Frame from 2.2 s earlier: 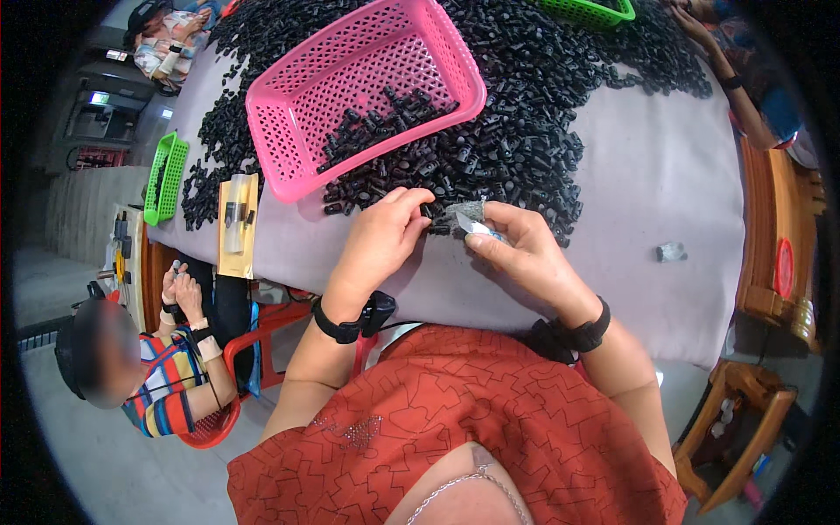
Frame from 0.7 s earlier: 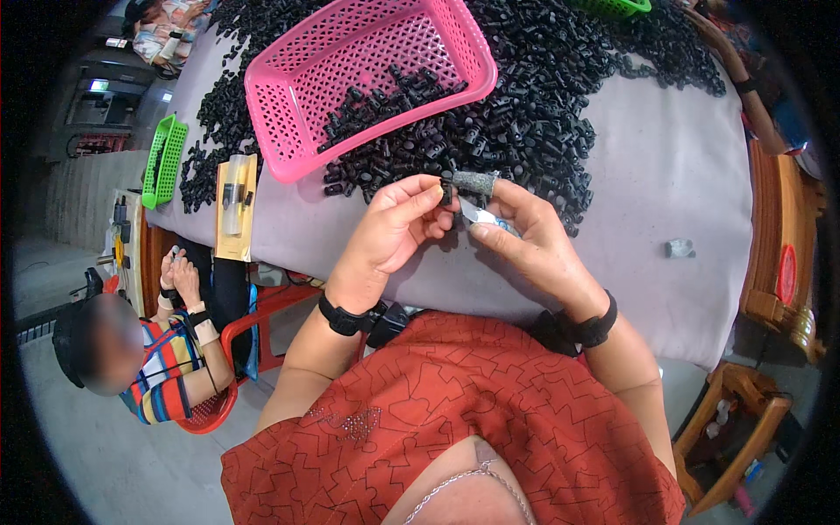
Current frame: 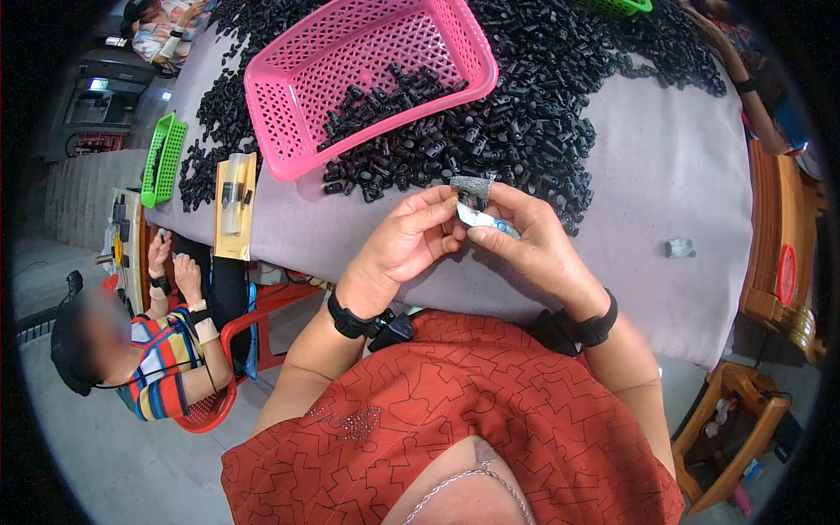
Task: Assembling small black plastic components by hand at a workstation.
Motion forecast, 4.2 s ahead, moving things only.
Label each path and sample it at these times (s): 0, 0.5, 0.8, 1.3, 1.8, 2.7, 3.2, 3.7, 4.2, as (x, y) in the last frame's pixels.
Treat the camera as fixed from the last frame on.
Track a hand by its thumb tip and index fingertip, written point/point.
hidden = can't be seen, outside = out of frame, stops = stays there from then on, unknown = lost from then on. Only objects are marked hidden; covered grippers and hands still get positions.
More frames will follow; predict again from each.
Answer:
right hand: (472, 232)/(463, 198) (473, 234)/(464, 204) (475, 230)/(464, 204) (473, 230)/(462, 204) (470, 234)/(466, 213) (472, 237)/(467, 217) (471, 234)/(460, 207) (474, 232)/(465, 203) (473, 234)/(463, 197)

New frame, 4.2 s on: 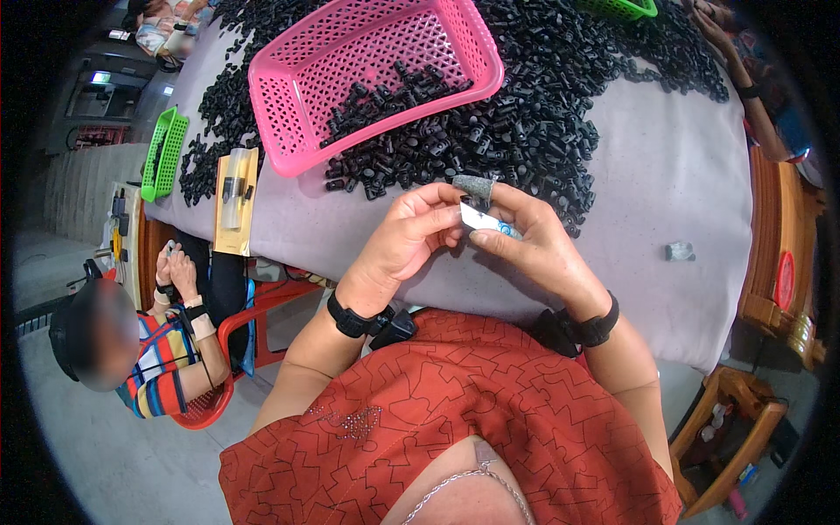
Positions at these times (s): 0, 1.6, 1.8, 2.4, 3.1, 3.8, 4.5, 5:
small black plastic component: (470, 203) (470, 205) (465, 204) (462, 209) (454, 202) stops
left hand: (454, 207)/(464, 200) (460, 219)/(471, 202) (456, 216)/(467, 199) (452, 208)/(467, 197) (437, 193)/(450, 189) stops

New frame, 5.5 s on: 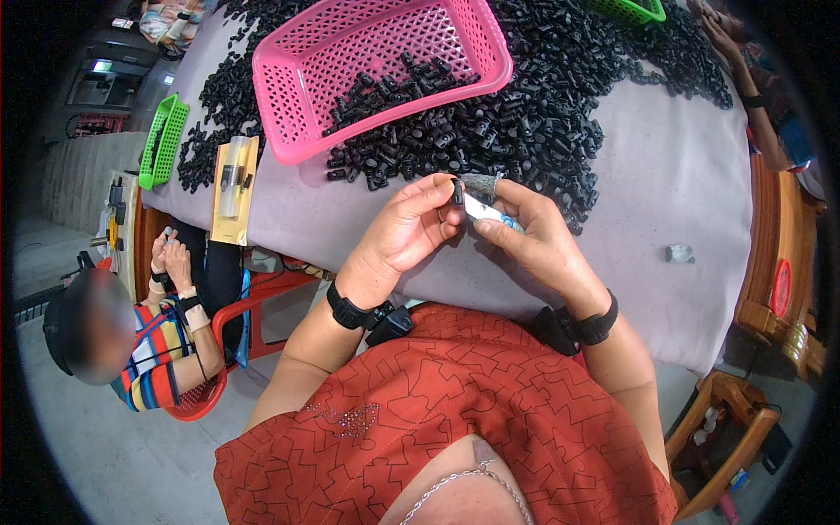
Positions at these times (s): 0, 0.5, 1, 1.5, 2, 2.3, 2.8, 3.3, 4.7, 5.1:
left hand: (444, 182)/(456, 183) (443, 183)/(455, 183) (445, 184)/(459, 183) (446, 188)/(463, 191) (444, 187)/(464, 193) (444, 188)/(463, 191) (447, 191)/(465, 196) (448, 192)/(467, 192) (431, 197)/(454, 171) (432, 187)/(454, 168)
right hand: (480, 226)/(477, 202) (481, 225)/(475, 197) (480, 224)/(474, 194) (480, 226)/(469, 198) (480, 224)/(467, 195) (479, 235)/(465, 197) (481, 232)/(464, 190) (483, 227)/(465, 192) (484, 215)/(472, 194) (484, 226)/(474, 176)

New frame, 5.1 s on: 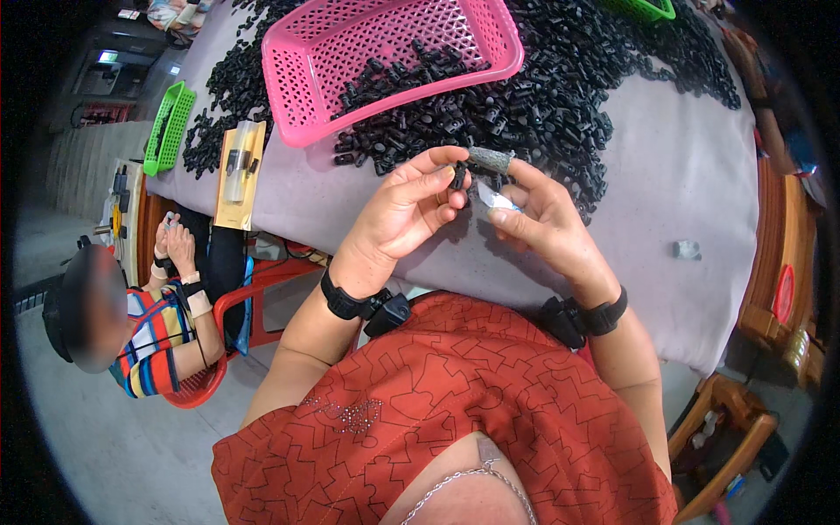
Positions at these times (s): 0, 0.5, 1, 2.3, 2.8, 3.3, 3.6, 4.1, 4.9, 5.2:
small blade with blue-white wrapped handle: (496, 201) (491, 208) (495, 203) (593, 190) (660, 247) (636, 271) (632, 245) outside (581, 117) (576, 128)
small black plastic component: (458, 176) (468, 184) (469, 192) hidden hidden hidden hidden hidden hidden hidden
small black plastic component: hidden hidden hidden hidden hidden hidden hidden (526, 63) (547, 116) (543, 124)
left hand: (441, 172)/(463, 154) (449, 174)/(471, 161) (454, 183)/(479, 163) (487, 166)/(491, 131) (473, 177)/(480, 158) (469, 178)/(481, 160) (470, 168)/(482, 152) (545, 32)/(568, 22) (545, 104)/(550, 73) (552, 107)/(555, 75)
right hand: (492, 211)/(483, 162) (488, 223)/(478, 165) (490, 215)/(473, 175) (580, 204)/(570, 156) (646, 253)/(644, 207) (614, 281)/(609, 257) (604, 266)/(598, 229) outside (555, 127)/(554, 78) (546, 140)/(553, 89)

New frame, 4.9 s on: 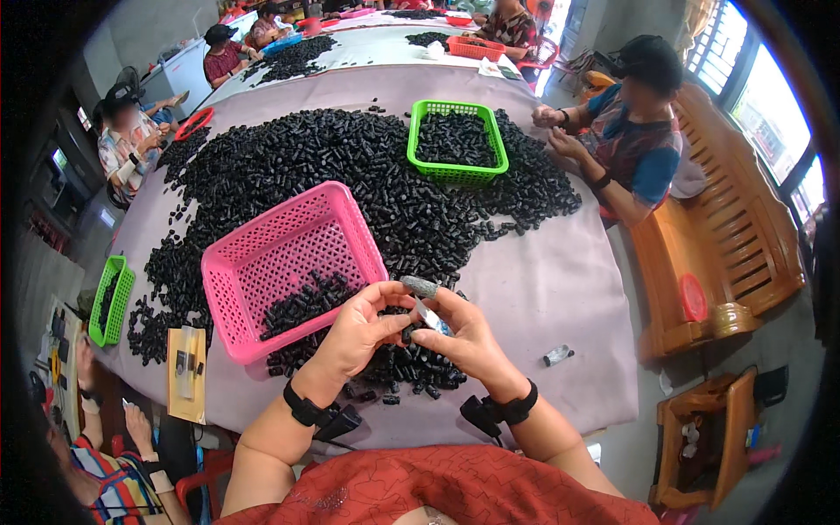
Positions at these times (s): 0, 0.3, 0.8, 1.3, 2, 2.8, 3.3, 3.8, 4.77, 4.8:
small blade with blue-white wrapped handle: (432, 319) (431, 327) (446, 323) (430, 363) (423, 363) (433, 351) (424, 357) (417, 369) stops
small black plastic component: (411, 323) (410, 328) (410, 320) (397, 337) (399, 360) (385, 353) (389, 348) (393, 355) stops
left hand: (407, 316)/(408, 288) (413, 314)/(412, 286) (403, 310)/(410, 296) (385, 326)/(396, 311) (393, 345)/(401, 327) (376, 341)/(387, 333) (376, 346)/(386, 331) (381, 350)/(392, 328) stops
right hand: (415, 334)/(409, 295) (412, 343)/(411, 304) (430, 332)/(428, 291) (425, 374)/(411, 327) (422, 374)/(401, 343) (428, 359)/(413, 344) (420, 366)/(406, 346) (414, 378)/(398, 346) (413, 379)/(396, 359) (412, 379)/(395, 359)

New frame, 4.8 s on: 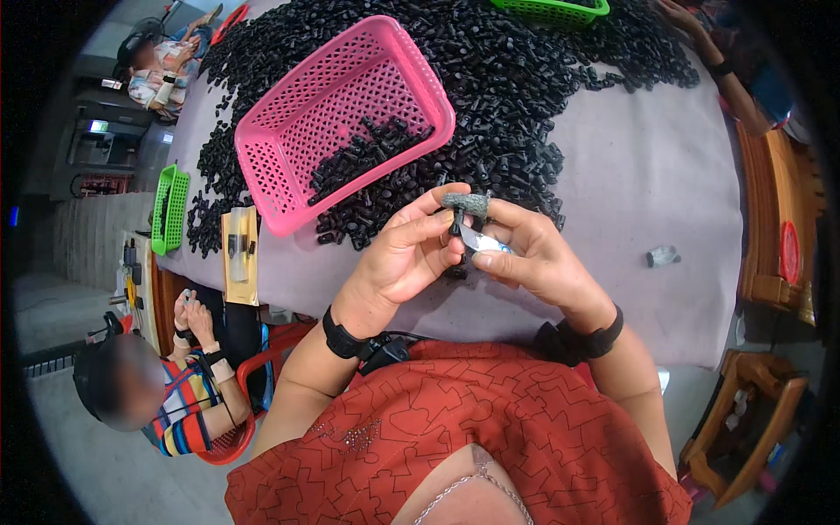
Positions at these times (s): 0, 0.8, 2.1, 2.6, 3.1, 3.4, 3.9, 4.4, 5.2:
small blade with blue-white wrapped handle: (483, 243) (488, 240) (514, 204) (499, 223) (490, 239) stops
small black plastic component: hidden hidden (448, 177) (448, 193) (464, 217) (465, 222) (464, 225) stops
left hand: (439, 216)/(464, 189) (444, 219)/(474, 192) (444, 184)/(443, 165) (441, 188)/(453, 173) (454, 202)/(472, 180) (453, 208)/(472, 186) (452, 211)/(472, 187) (449, 215)/(477, 187) (452, 219)/(478, 190)
right hand: (477, 252)/(459, 222) (480, 251)/(459, 218) (505, 210)/(493, 197) (491, 233)/(478, 186) (485, 251)/(467, 211) (484, 248)/(465, 212) (483, 257)/(461, 213) (484, 259)/(469, 230) (484, 258)/(470, 224)

